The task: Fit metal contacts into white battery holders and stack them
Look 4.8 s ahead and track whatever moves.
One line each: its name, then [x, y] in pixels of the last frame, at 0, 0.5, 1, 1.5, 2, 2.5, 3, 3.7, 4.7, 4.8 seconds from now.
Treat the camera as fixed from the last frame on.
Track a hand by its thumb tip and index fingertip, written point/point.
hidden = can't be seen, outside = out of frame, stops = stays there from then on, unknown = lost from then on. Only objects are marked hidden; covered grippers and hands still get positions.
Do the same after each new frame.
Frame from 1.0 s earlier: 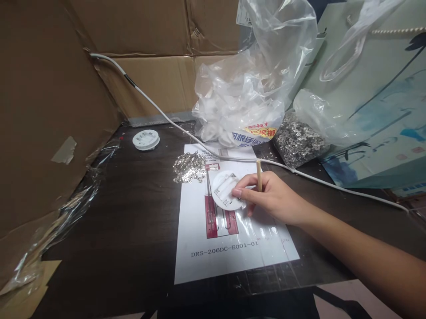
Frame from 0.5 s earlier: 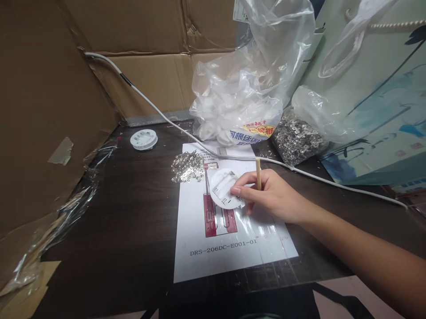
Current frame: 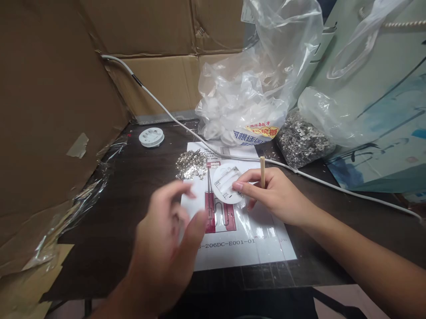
round white battery holder: [228, 183] [233, 165] [222, 180] [219, 180] [221, 180] stops
wooden chopstick: [263, 176] [285, 159] [273, 171] [271, 173] [270, 180] [269, 181] [267, 175] [298, 162] [275, 170] [275, 171]
small metal contact: hidden [253, 158] [246, 160] [234, 172] [233, 171] [232, 174] [235, 176] [233, 175] stops
right hand: [231, 186]/[236, 197] [252, 156]/[249, 161] [245, 160]/[249, 165] [238, 173]/[240, 178] [239, 174]/[243, 181] [237, 177]/[242, 182] [235, 177]/[242, 177] [281, 141]/[257, 162] [240, 172]/[235, 174] [240, 173]/[234, 175]

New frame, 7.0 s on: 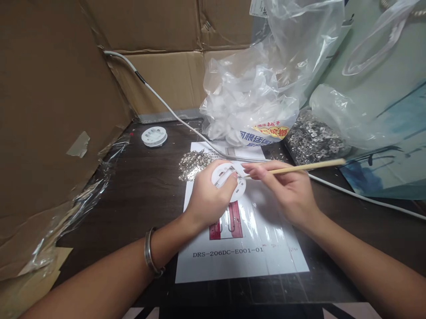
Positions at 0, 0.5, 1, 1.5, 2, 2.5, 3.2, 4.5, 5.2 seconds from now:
round white battery holder: [228, 182] [230, 185] stops
wooden chopstick: [293, 169] [295, 174] [294, 173] [293, 175] [288, 174] [281, 170] [280, 171] stops
left hand: [236, 174]/[238, 172] [239, 176]/[241, 175] [242, 178]/[245, 179] [242, 180]/[247, 175] [241, 178]/[249, 172] [241, 178]/[247, 174] [241, 182]/[249, 176] [241, 179]/[247, 175] [241, 178]/[246, 175]
right hand: [257, 169]/[249, 178] [254, 172]/[252, 176] [253, 171]/[250, 175] [249, 176]/[247, 176] [248, 174]/[244, 176] [245, 172]/[243, 175] [245, 175]/[241, 179] stops

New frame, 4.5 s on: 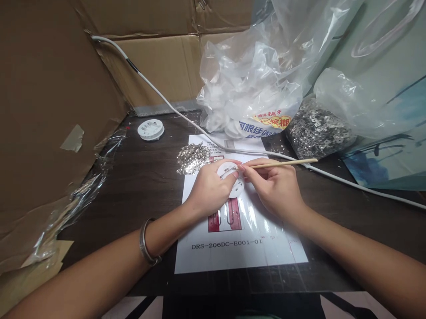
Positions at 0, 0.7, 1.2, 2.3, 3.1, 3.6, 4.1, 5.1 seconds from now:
round white battery holder: [230, 180] [230, 180] [230, 180] [228, 175] [246, 167] [254, 166] [251, 164] [236, 167]
wooden chopstick: [278, 164] [278, 167] [281, 170] [260, 169] [296, 167] [280, 154] [282, 160] [271, 178]
left hand: [239, 172]/[245, 168] [239, 171]/[245, 169] [239, 172]/[244, 169] [218, 150]/[240, 158] [228, 156]/[242, 155] [235, 164]/[239, 169] [246, 169]/[244, 161] [256, 184]/[240, 150]
right hand: [242, 168]/[237, 172] [242, 167]/[237, 170] [244, 169]/[238, 170] [242, 172]/[249, 192] [260, 165]/[256, 164] [258, 161]/[266, 157] [255, 166]/[258, 159] [261, 181]/[254, 177]

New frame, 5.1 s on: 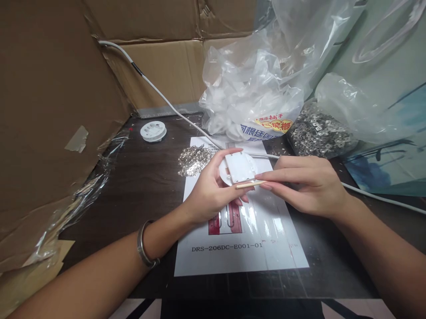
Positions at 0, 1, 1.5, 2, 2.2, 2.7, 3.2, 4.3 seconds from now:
wooden chopstick: [273, 181] [274, 180] [274, 179] [275, 179] [274, 179] [274, 182] [273, 181] [284, 160]
left hand: [257, 186]/[242, 152] [242, 174]/[242, 153] [241, 176]/[242, 154] [249, 178]/[247, 155] [257, 194]/[245, 152] [258, 195]/[245, 153] [255, 193]/[253, 154] [256, 191]/[249, 158]
right hand: [263, 184]/[256, 180] [264, 183]/[259, 181] [266, 182]/[260, 181] [266, 182]/[261, 180] [266, 181]/[260, 181] [263, 184]/[259, 182] [263, 182]/[260, 181] [259, 166]/[260, 169]

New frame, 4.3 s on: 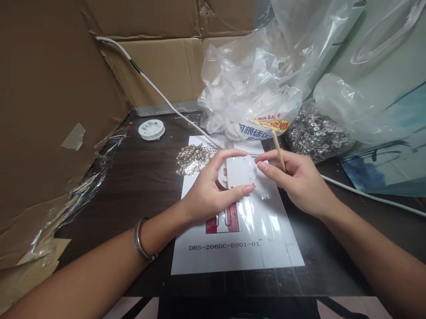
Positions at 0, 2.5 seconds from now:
round white battery holder: [238, 173] [145, 115]
left hand: [253, 190]/[246, 157] [168, 128]/[144, 101]

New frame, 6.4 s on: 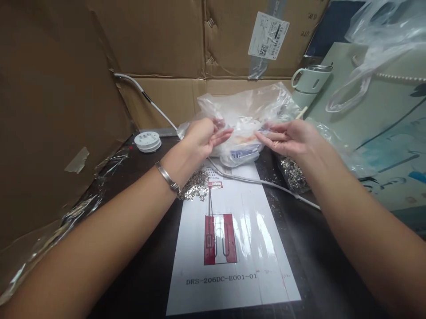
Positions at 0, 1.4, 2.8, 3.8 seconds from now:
wooden chopstick: [293, 125] hidden [286, 66] [286, 38]
left hand: [220, 129]/[218, 120] [249, 161]/[246, 146] unknown

